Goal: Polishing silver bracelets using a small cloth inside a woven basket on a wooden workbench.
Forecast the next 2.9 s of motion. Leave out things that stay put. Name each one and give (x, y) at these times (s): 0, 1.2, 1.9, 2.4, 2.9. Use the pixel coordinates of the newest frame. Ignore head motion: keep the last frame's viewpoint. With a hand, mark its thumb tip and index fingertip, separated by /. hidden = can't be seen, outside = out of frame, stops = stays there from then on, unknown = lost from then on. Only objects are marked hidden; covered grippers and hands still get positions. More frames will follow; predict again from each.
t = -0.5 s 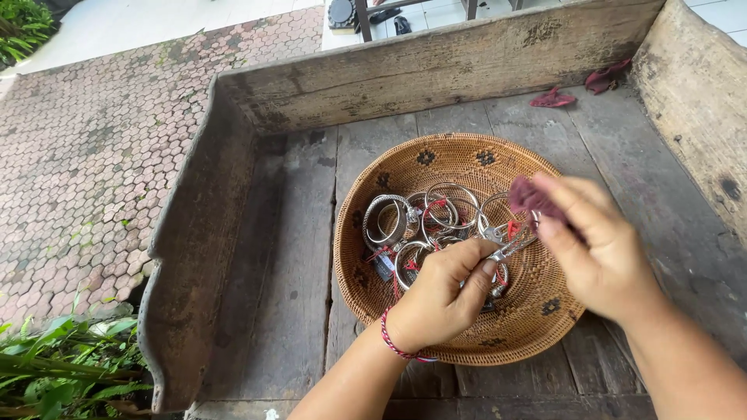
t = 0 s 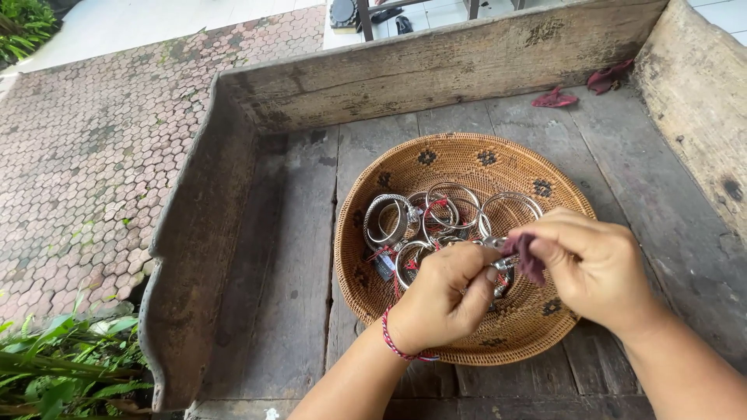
silver bracelet with tag: (502, 251) (492, 252) (485, 250) (481, 229) (488, 242)
maroon polishing cloth: (525, 253) (508, 248) (513, 241) (547, 215) (527, 252)
left hand: (491, 274)/(499, 275) (485, 256)/(492, 270) (473, 251)/(483, 267) (452, 234)/(455, 255) (460, 246)/(457, 268)
right hand: (530, 245)/(514, 236) (515, 245)/(500, 232) (526, 235)/(503, 232) (566, 201)/(541, 198) (536, 228)/(514, 244)

